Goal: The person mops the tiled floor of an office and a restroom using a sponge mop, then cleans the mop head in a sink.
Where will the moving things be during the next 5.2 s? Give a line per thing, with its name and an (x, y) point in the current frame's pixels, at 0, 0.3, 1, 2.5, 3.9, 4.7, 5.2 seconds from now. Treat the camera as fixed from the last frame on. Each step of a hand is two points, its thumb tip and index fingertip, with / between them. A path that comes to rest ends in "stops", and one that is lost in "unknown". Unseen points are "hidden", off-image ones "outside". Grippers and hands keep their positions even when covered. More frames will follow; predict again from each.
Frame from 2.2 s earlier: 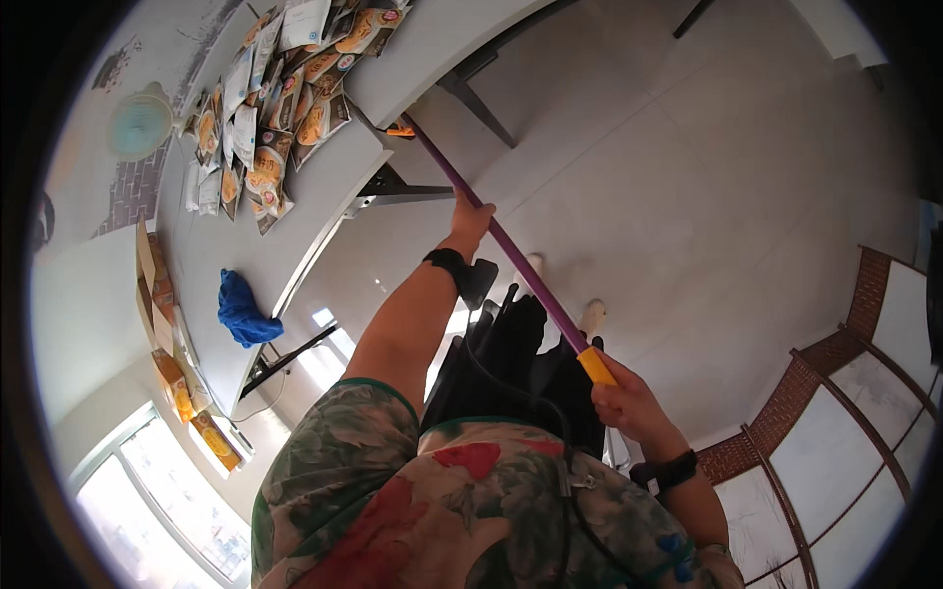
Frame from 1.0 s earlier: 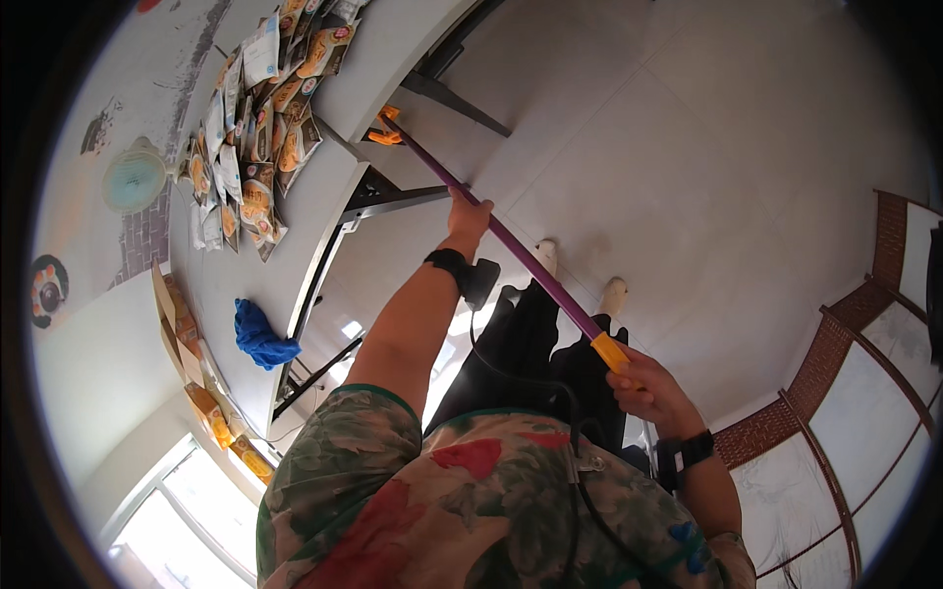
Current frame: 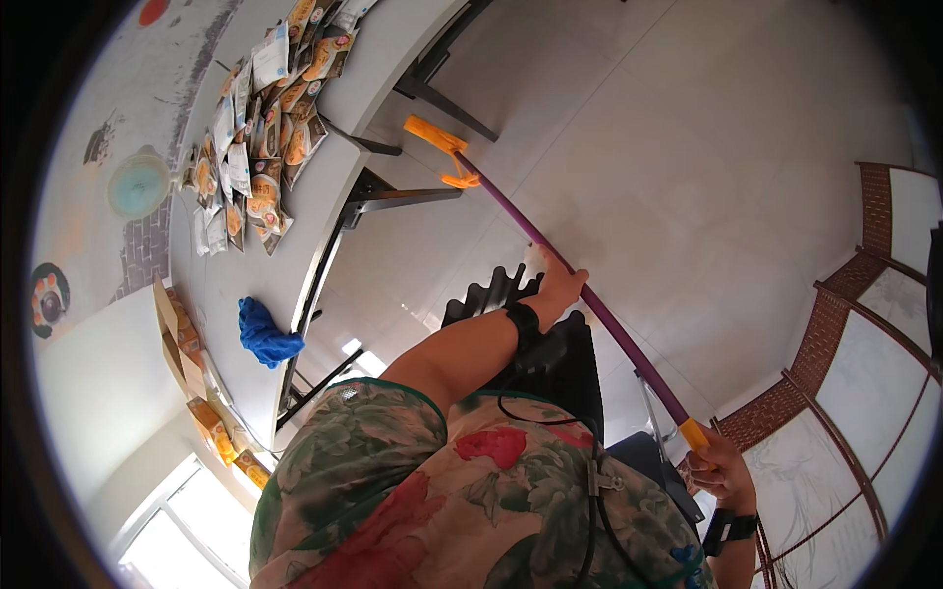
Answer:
purple and orange sponge mop: (560, 262) (552, 268) (569, 279) (522, 157) (618, 44) (517, 265) (701, 77)
left hand: (584, 273)/(536, 249) (556, 250)/(529, 235) (591, 266)/(574, 256) (539, 149)/(543, 161) (610, 56)/(622, 58) (506, 263)/(513, 264) (661, 92)/(673, 103)
right hand: (705, 445)/(686, 425) (665, 440)/(671, 400) (679, 450)/(681, 410) (850, 211)/(810, 255) unknown

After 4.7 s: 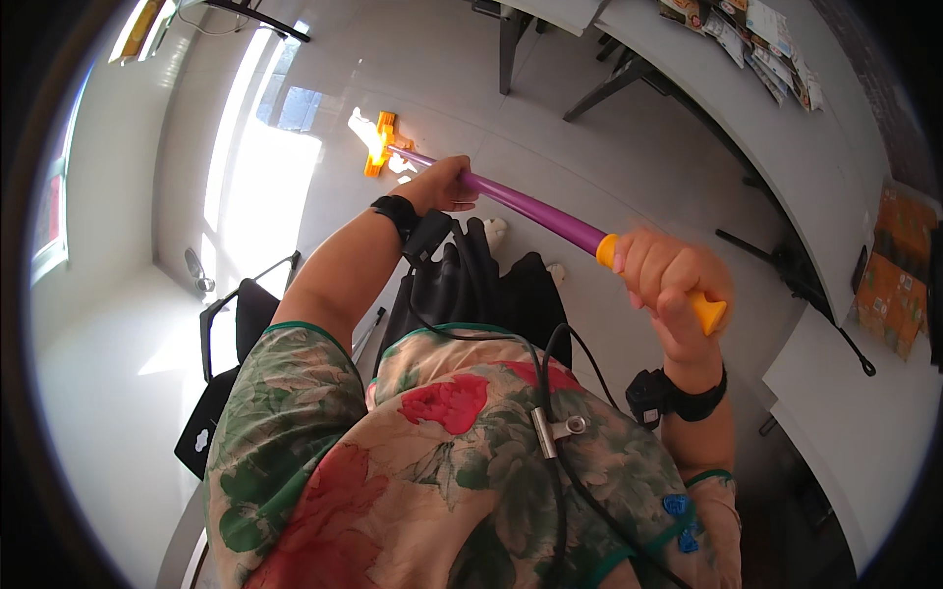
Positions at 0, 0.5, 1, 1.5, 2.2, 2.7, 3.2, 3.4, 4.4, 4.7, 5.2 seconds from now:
purple and orange sponge mop: (508, 197) (689, 326) (723, 396) (713, 326) (684, 269) (698, 306) (704, 373) (703, 400) (717, 279) (703, 339) (611, 467)
left hand: (474, 171)/(473, 177) (659, 286)/(651, 296) (702, 357)/(698, 358) (675, 264)/(674, 268) (640, 221)/(639, 224) (655, 255)/(651, 262) (673, 337)/(663, 343) (680, 376)/(670, 382) (679, 219)/(673, 221) (678, 302)/(668, 305) (604, 431)/(589, 430)
right hand: (667, 303)/(674, 307) (796, 469)/(786, 472) (783, 540)/(773, 540) (816, 500)/(812, 490) (809, 430)/(791, 426) (790, 453)/(776, 453) (762, 513)/(746, 517) (755, 542)/(740, 544) (776, 417)/(764, 419) (736, 498)/(723, 500) outside

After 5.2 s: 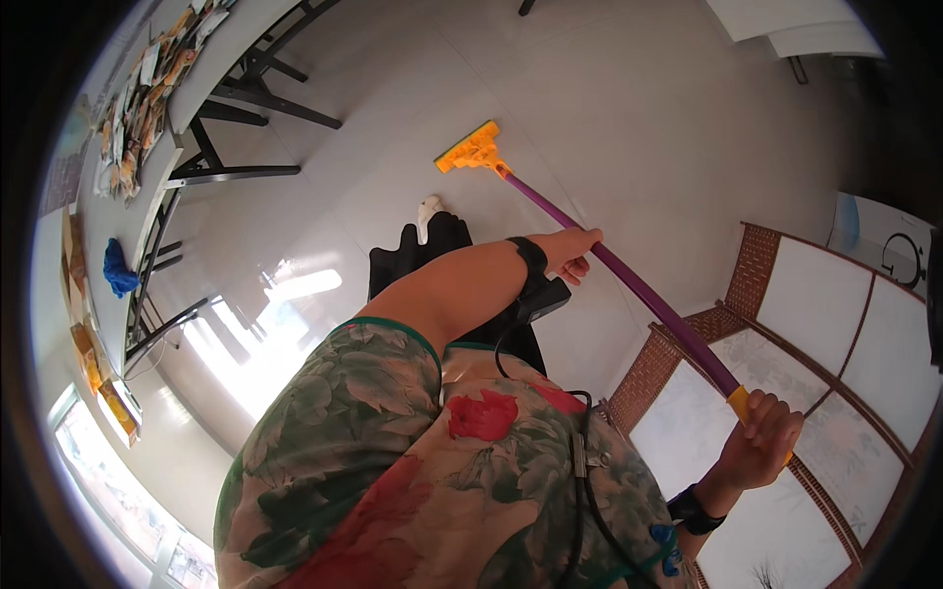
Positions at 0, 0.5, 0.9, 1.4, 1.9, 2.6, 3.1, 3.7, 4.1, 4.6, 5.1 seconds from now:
purple and orange sponge mop: (613, 262) (650, 348) (454, 306) (419, 327) (665, 382) (464, 386) (294, 349) (511, 409) (674, 370) (685, 390) (613, 390)
left hand: (599, 239)/(590, 256) (648, 302)/(647, 309) (449, 224)/(454, 232) (403, 258)/(412, 266) (654, 338)/(648, 342) (462, 297)/(465, 299) (287, 304)/(287, 300) (477, 356)/(481, 362) (662, 325)/(660, 329) (670, 334)/(667, 341) (554, 325)/(549, 331)
right hand: (789, 427)/(775, 440) (795, 530)/(778, 523) (654, 497)/(646, 482) (528, 444)/(533, 447) (775, 488)/(768, 493) (623, 574)/(639, 540) (272, 450)/(292, 450) (624, 491)/(641, 484) (819, 464)/(826, 455) (824, 516)/(825, 510) (737, 480)/(740, 471)

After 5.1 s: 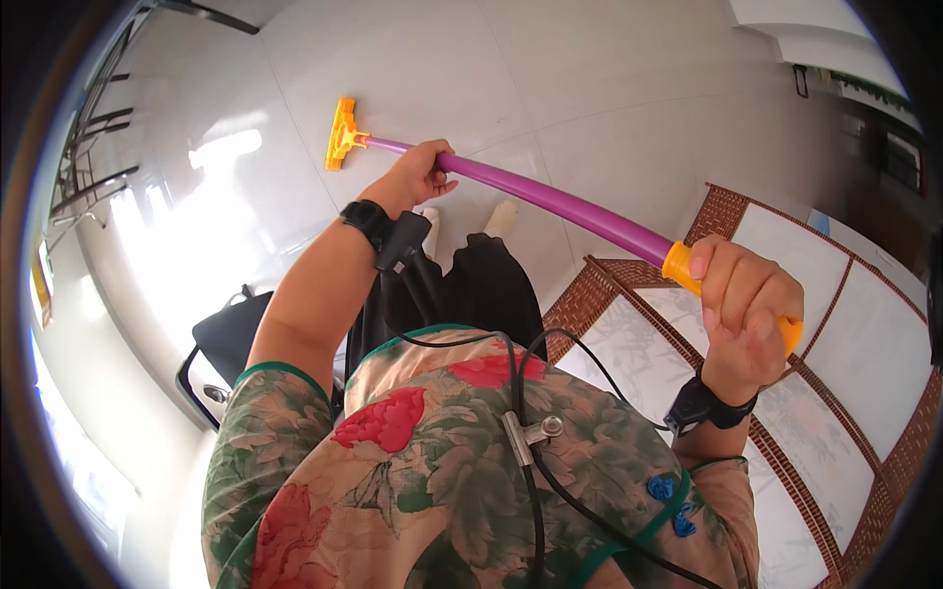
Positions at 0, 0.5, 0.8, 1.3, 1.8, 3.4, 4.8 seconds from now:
purple and orange sponge mop: (508, 183) (725, 169) (785, 135) (796, 62) outside (755, 33) (837, 99)
left hand: (454, 150)/(446, 156) (676, 162)/(670, 174) (742, 134)/(742, 145) (768, 85)/(764, 88) outside (706, 29)/(704, 35) (795, 91)/(791, 97)
right hand: (770, 326)/(759, 334) (900, 271)/(894, 288) (926, 218)/(923, 225) unknown

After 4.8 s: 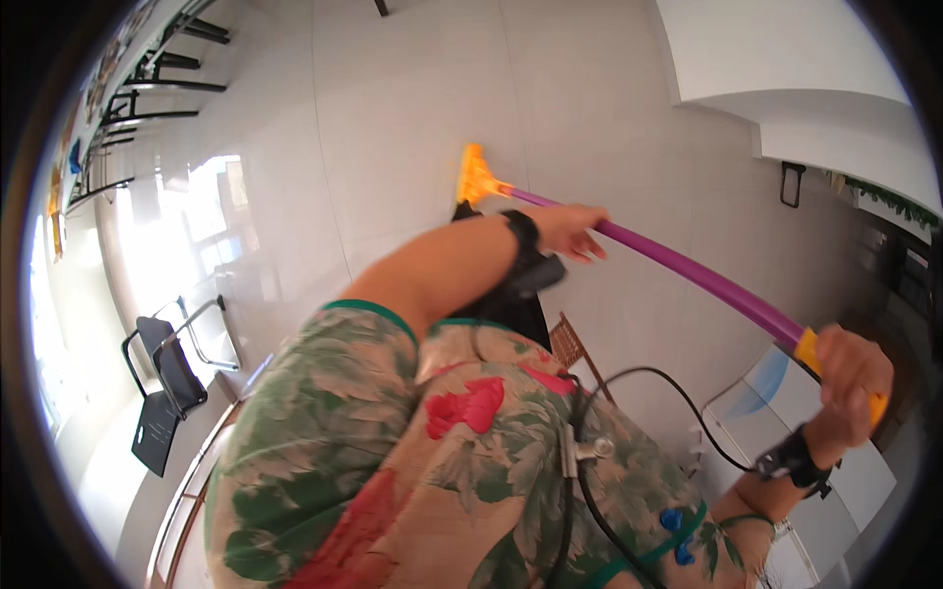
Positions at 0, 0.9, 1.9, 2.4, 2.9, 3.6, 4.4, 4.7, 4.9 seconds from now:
purple and orange sponge mop: (648, 247) (635, 38) outside (685, 59) (694, 59) outside outside outside outside
left hand: (608, 220)/(603, 231) (614, 66)/(608, 74) outside (663, 89)/(655, 98) (681, 100)/(676, 103) outside outside outside outside

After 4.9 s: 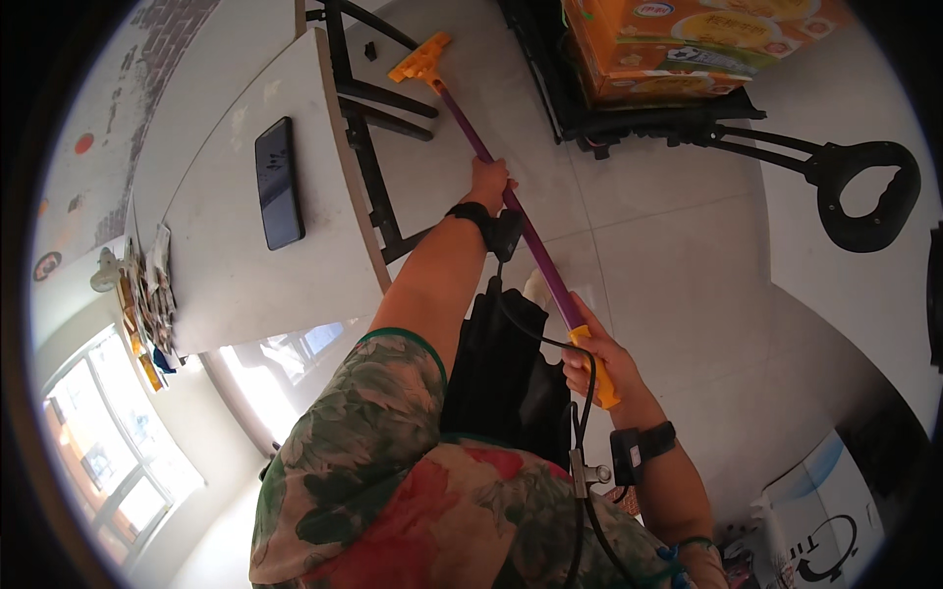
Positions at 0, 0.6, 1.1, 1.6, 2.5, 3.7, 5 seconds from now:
purple and orange sponge mop: (522, 221) (568, 287) (565, 334) (578, 372) (608, 395) (587, 254) (650, 554)
left hand: (505, 161)/(491, 160) (558, 236)/(549, 230) (561, 279)/(545, 272) (580, 334)/(563, 323) (611, 367)/(602, 353) (570, 194)/(521, 174) (659, 501)/(650, 490)
right hand: (585, 342)/(569, 304) (632, 450)/(624, 408) (615, 481)/(609, 443) (630, 527)/(631, 488) (658, 549)/(659, 512) (671, 422)/(660, 381) outside

